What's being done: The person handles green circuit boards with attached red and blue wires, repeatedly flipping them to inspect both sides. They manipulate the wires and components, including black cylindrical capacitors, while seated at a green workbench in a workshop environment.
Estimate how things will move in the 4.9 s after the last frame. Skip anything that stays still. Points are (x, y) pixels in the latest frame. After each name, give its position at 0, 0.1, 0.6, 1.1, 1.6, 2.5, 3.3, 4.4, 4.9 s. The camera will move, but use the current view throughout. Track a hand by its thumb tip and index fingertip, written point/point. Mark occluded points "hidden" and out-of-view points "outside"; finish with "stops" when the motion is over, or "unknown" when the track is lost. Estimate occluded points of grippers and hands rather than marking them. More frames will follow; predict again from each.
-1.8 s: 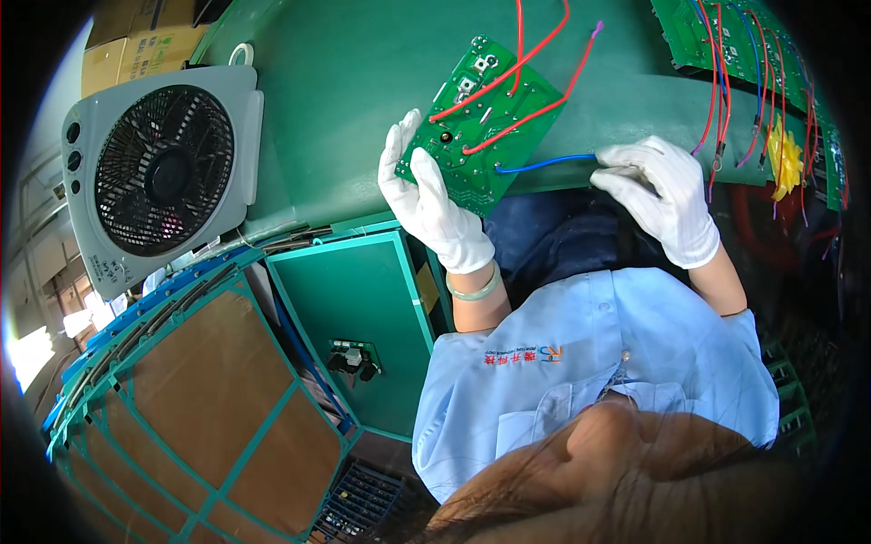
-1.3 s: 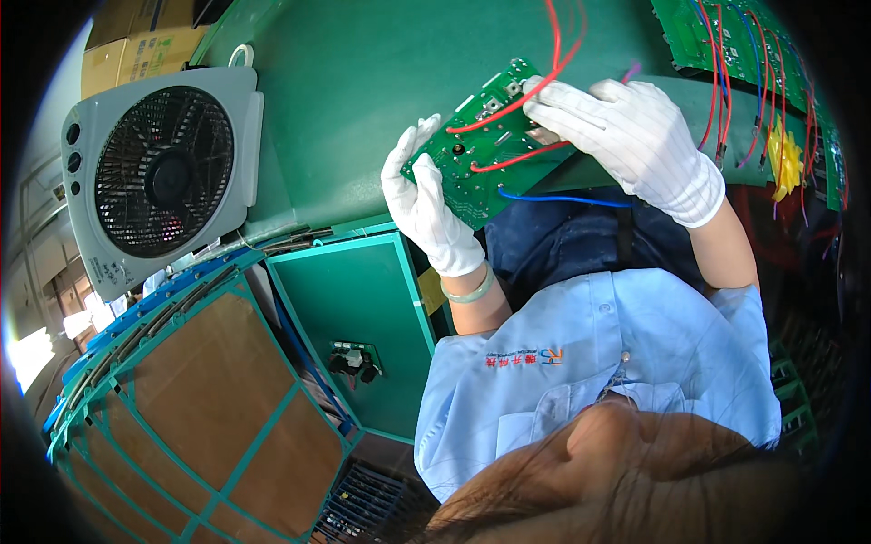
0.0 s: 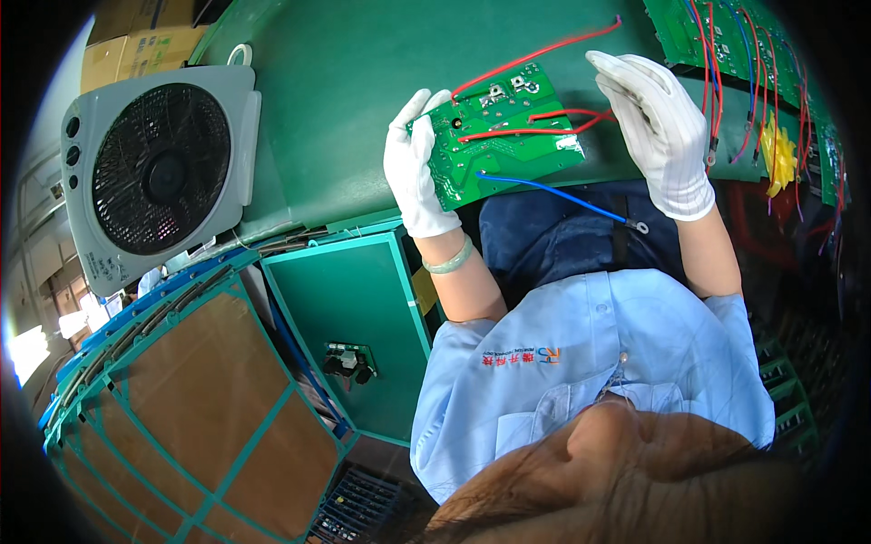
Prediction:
green circuit board with black capacitors and wires: (501, 133) (503, 135) (498, 137) (505, 157) (507, 155) hidden (506, 156) (507, 144) (503, 143)
metal tweezers: hidden hidden (551, 117) (591, 164) (613, 150) (606, 165) (605, 162) (607, 157) (615, 157)
left hand: (425, 115)/(421, 97) (425, 112)/(422, 95) (426, 117)/(421, 97) (435, 148)/(407, 115) (432, 148)/(399, 114) unknown
right hand: (610, 86)/(599, 54) (597, 81)/(580, 43) (573, 110)/(533, 78) (602, 149)/(565, 119) (623, 143)/(603, 108) (612, 156)/(595, 119) (617, 151)/(596, 118) (615, 148)/(598, 113) (612, 145)/(602, 111)

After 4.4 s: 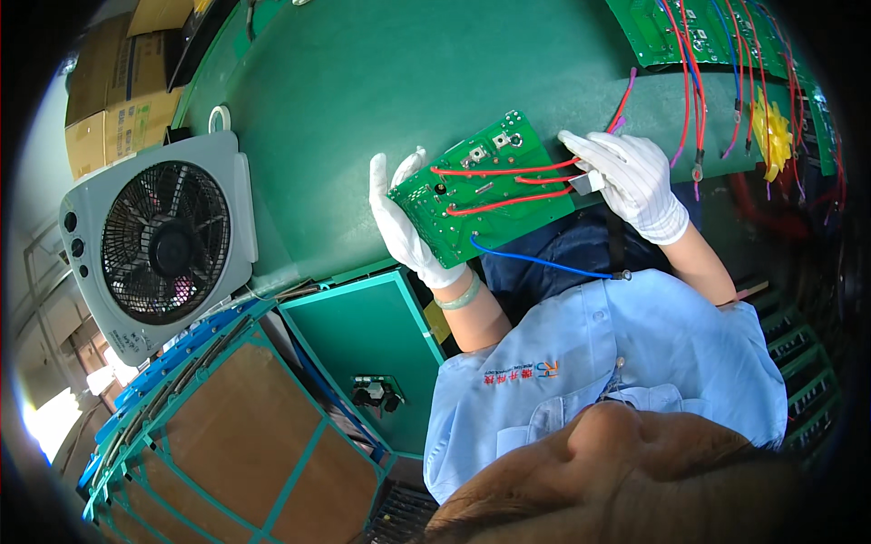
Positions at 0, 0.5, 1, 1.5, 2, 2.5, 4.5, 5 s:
metal tweezers: (588, 182) (598, 178) (604, 175) (606, 174) (605, 187) (604, 199) hidden (613, 169)
left hand: (390, 209)/(379, 162) (382, 198)/(387, 150) (363, 204)/(392, 147) (371, 200)/(392, 146) (371, 202)/(391, 146) (375, 203)/(389, 146) (402, 192)/(409, 178) (402, 199)/(406, 181)
right hand: (596, 170)/(572, 137) (593, 165)/(578, 131) (596, 162)/(586, 132) (597, 158)/(588, 127) (614, 180)/(608, 165) (602, 187)/(594, 164) (603, 132)/(590, 105) (585, 145)/(576, 124)

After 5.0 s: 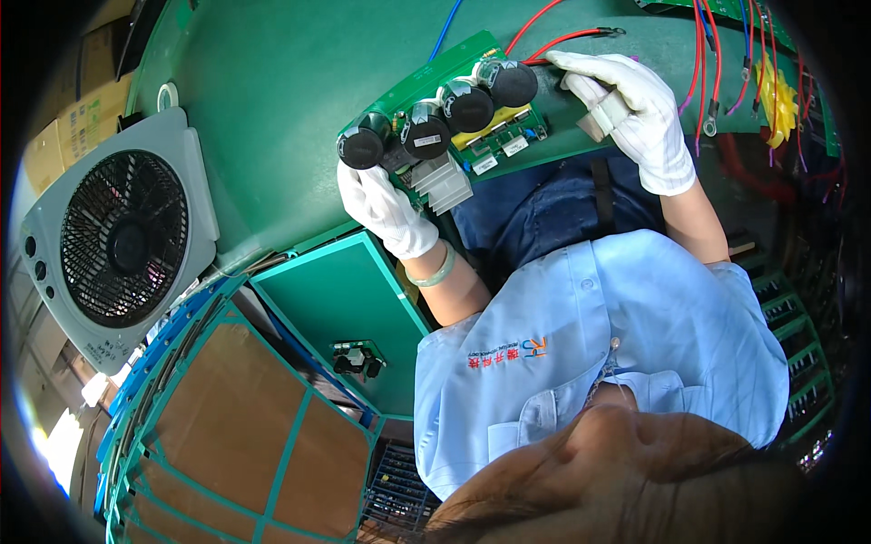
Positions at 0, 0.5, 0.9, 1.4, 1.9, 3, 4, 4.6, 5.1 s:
metal tweezers: (606, 114) (547, 136) (542, 130) (543, 132) (540, 135) (538, 99) (567, 121) (555, 113) (552, 99)
left hand: (358, 155)/(363, 134) (352, 153)/(357, 137) (355, 156)/(359, 138) (361, 155)/(363, 138) (360, 157)/(362, 139) (349, 137)/(366, 135) (355, 155)/(357, 133) (359, 158)/(355, 135) (349, 158)/(352, 134)
right hand: (571, 86)/(561, 61) (576, 141)/(548, 109) (578, 136)/(555, 110) (578, 137)/(547, 110) (580, 137)/(548, 115) (577, 104)/(554, 84) (608, 123)/(574, 96) (595, 110)/(558, 86) (593, 102)/(555, 71)

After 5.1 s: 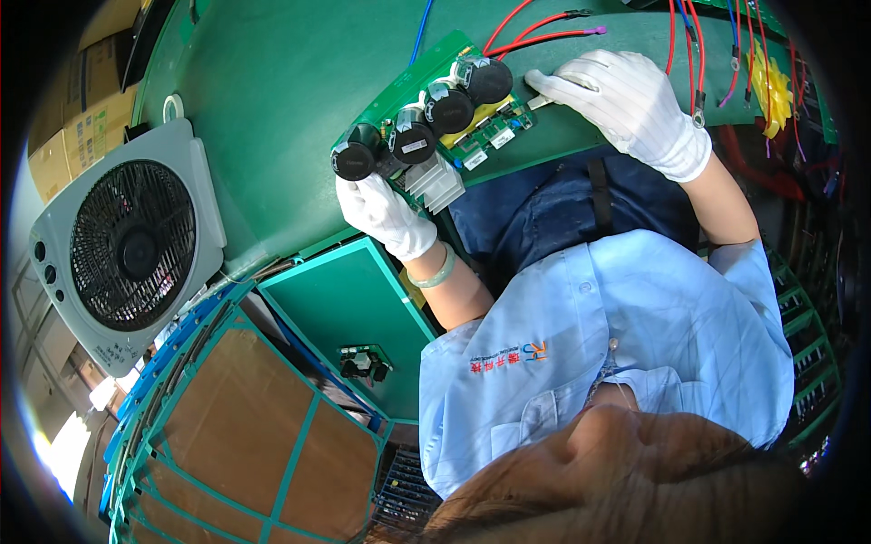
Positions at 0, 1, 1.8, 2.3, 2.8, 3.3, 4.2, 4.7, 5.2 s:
left hand: (347, 166)/(351, 143) (350, 164)/(354, 145) (354, 160)/(356, 143) (350, 147)/(365, 136) (345, 136)/(362, 129) stops
right hand: (582, 102)/(541, 73) (570, 96)/(531, 80) (563, 90)/(526, 77) (572, 82)/(531, 64) (585, 97)/(541, 75) (590, 95)/(546, 74) (582, 84)/(541, 66) (585, 90)/(546, 68) (582, 95)/(544, 72)

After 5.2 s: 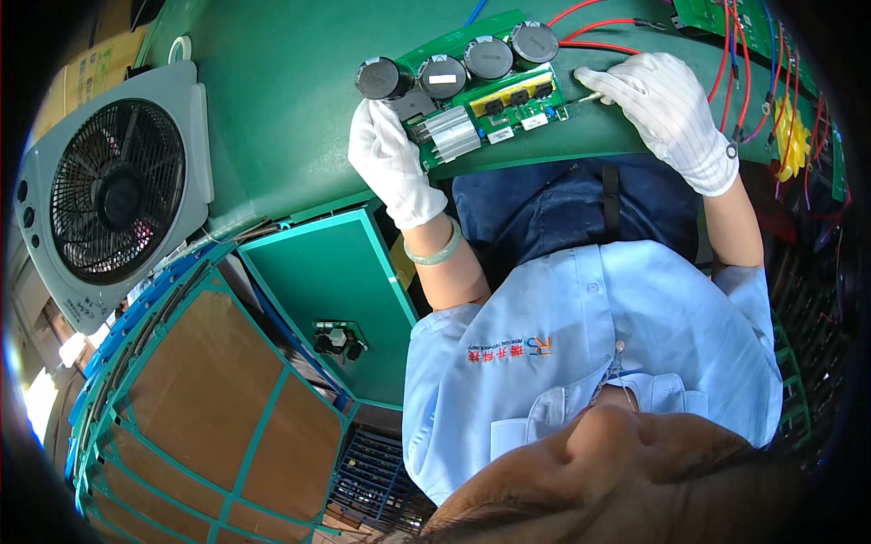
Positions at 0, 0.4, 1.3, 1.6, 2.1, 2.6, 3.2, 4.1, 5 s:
metal tweezers: (591, 98) (587, 99) (529, 143) (529, 148) (529, 160) (521, 117) (562, 87) (518, 107) (523, 100)
left hand: (372, 100)/(386, 94) (373, 99)/(390, 93) (382, 96)/(389, 88) (382, 97)/(392, 91) (381, 98)/(391, 89) (380, 114)/(387, 97) stops
right hand: (621, 102)/(590, 72) (619, 102)/(589, 75) (564, 156)/(539, 124) (565, 161)/(542, 131) (554, 169)/(534, 141) (574, 129)/(527, 89) (597, 96)/(577, 52) (579, 116)/(543, 90) (589, 105)/(549, 84)

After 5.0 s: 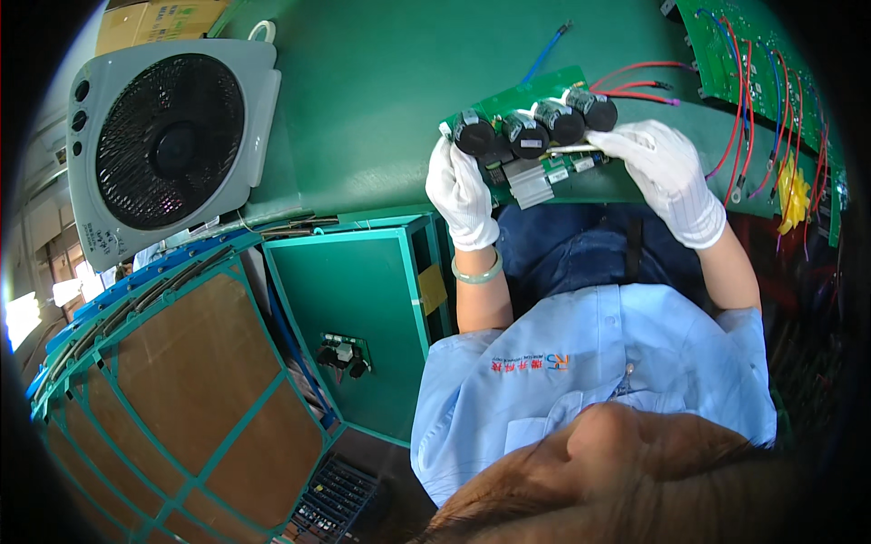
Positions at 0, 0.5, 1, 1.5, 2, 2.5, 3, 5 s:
green circuit board with black capacitors and wires: (529, 135) (528, 138) (524, 136) (517, 136) (532, 139) (536, 138) (532, 136) (538, 150)
metal tweezers: (577, 148) (586, 147) (613, 134) (627, 136) (635, 137) (668, 146) (552, 68) (592, 215)
left hand: (453, 146)/(456, 129) (447, 150)/(457, 132) (449, 139)/(451, 131) (444, 138)/(448, 132) (423, 165)/(459, 125) (430, 161)/(464, 129) (456, 136)/(455, 131) (461, 154)/(453, 135)
right hand: (627, 160)/(600, 138) (634, 151)/(607, 131) (663, 147)/(637, 118) (670, 151)/(651, 122) (647, 150)/(649, 129) (671, 157)/(673, 141) (585, 61)/(562, 46) (615, 212)/(602, 210)

